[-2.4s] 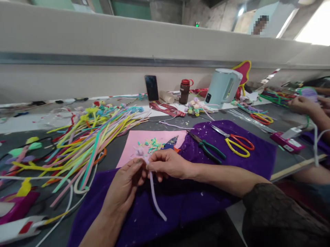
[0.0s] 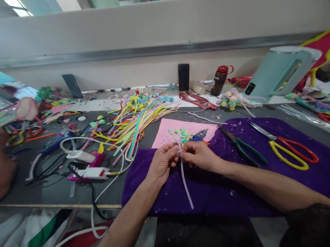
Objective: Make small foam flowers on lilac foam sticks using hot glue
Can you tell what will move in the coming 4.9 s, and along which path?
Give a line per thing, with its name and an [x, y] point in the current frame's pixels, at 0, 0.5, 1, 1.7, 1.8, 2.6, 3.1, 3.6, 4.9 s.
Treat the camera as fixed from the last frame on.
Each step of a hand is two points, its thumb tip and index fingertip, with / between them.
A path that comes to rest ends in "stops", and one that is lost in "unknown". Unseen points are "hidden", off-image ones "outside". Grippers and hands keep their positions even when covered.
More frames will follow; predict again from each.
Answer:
lilac foam flower on a lilac stick: [182, 169] [182, 172] [182, 172] [185, 172] [185, 172] [188, 171] [185, 171] [179, 172] [178, 176]
left hand: [180, 147]/[178, 149] [180, 147]/[178, 152] [180, 147]/[178, 152] [182, 149]/[183, 151] [182, 148]/[182, 151] [181, 149]/[180, 152] [182, 151]/[180, 152] [180, 153]/[181, 153] [180, 154]/[182, 154]
right hand: [180, 156]/[185, 159] [181, 158]/[186, 161] [181, 158]/[185, 161] [184, 154]/[187, 158] [184, 153]/[187, 157] [183, 148]/[182, 147] [185, 150]/[179, 149] [185, 150]/[179, 154] [188, 157]/[182, 148]

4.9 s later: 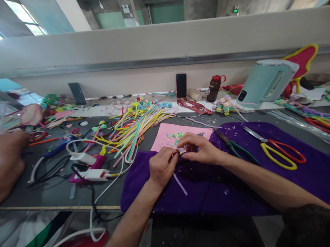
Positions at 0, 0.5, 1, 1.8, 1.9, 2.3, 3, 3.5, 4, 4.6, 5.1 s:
lilac foam flower on a lilac stick: [175, 175] [179, 167] [166, 174] [173, 174] [175, 176] [175, 177] [173, 172] [177, 171] [175, 179] [176, 182] [176, 182]
left hand: [177, 155]/[179, 155] [174, 152]/[173, 153] [169, 150]/[171, 153] [174, 151]/[176, 154] [175, 152]/[176, 154] [178, 156]/[176, 157] [176, 149]/[173, 151] [180, 150]/[176, 151] [187, 159]/[183, 159] [189, 161]/[187, 162] [189, 162]/[189, 162]
right hand: [184, 157]/[178, 149] [186, 141]/[188, 140] [186, 145]/[189, 152] [188, 141]/[189, 149] [187, 142]/[192, 151] [186, 144]/[185, 145] [190, 138]/[192, 144] [192, 137]/[191, 139] [194, 148]/[192, 147] [192, 163]/[187, 151] [192, 161]/[188, 154]

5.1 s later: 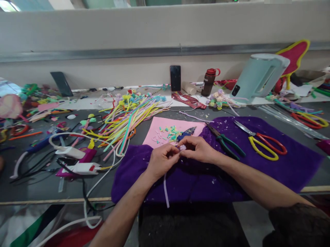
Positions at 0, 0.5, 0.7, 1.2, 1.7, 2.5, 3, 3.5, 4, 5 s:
lilac foam flower on a lilac stick: [165, 174] [172, 173] [172, 173] [172, 173] [171, 175] [171, 174] stops
right hand: [182, 154]/[178, 148] [183, 154]/[177, 141] [182, 155]/[177, 146] [183, 153]/[177, 142] [183, 154]/[178, 146] [183, 153]/[177, 142] [182, 155]/[177, 147] [183, 158]/[176, 142] [182, 157]/[178, 151] [183, 158]/[177, 142]

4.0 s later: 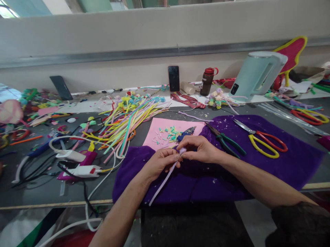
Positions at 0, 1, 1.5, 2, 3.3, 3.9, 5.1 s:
lilac foam flower on a lilac stick: [168, 176] [169, 175] [161, 169] [173, 209] [212, 231] [211, 211] [205, 197]
left hand: [180, 156]/[179, 162] [181, 156]/[180, 161] [169, 147]/[170, 150] [173, 172]/[169, 175] [213, 212]/[209, 206] [213, 206]/[212, 209] [205, 202]/[205, 198]
right hand: [182, 157]/[178, 151] [183, 158]/[177, 143] [189, 135]/[189, 138] [189, 140]/[191, 143] [212, 216]/[211, 217] [209, 209]/[207, 212] [213, 205]/[207, 200]

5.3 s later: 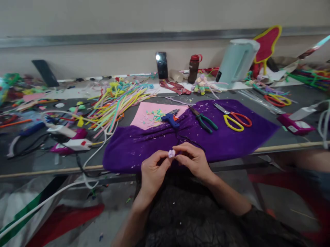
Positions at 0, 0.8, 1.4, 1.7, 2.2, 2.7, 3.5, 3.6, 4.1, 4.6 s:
lilac foam flower on a lilac stick: [172, 154] [171, 171] [171, 174] [170, 174] [169, 174] [161, 180] stops
left hand: [172, 159]/[172, 158] [177, 157]/[177, 160] [177, 159]/[176, 163] [176, 159]/[175, 163] [176, 160]/[178, 165] [173, 153]/[177, 160] [175, 155]/[177, 163] stops
right hand: [178, 158]/[174, 150] [202, 146]/[192, 137] [183, 163]/[170, 149] [182, 163]/[169, 150] [183, 158]/[173, 148] [179, 154]/[169, 145] [178, 155]/[175, 154] [178, 155]/[175, 155] [180, 156]/[171, 145] [178, 158]/[172, 153]

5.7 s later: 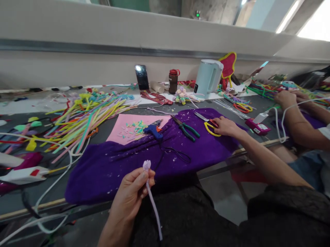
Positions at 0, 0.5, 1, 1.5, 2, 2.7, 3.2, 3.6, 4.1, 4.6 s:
lilac foam flower on a lilac stick: [151, 197] [145, 198] [146, 189] [147, 192] [152, 184] [156, 185] [155, 185] [154, 184] [153, 192] [153, 192]
scissors with red and yellow handles: [209, 123] [213, 121] [202, 137] [174, 177] [163, 190] [162, 187] stops
left hand: [150, 171]/[152, 175] [146, 172]/[149, 174] [151, 173]/[150, 174] [149, 174]/[150, 175] [152, 177]/[153, 179] [154, 177]/[156, 178] [154, 175]/[155, 175] [153, 173]/[154, 174] [154, 176]/[152, 176] [152, 176]/[151, 177]
right hand: [214, 130]/[212, 122] [218, 122]/[217, 115] unknown

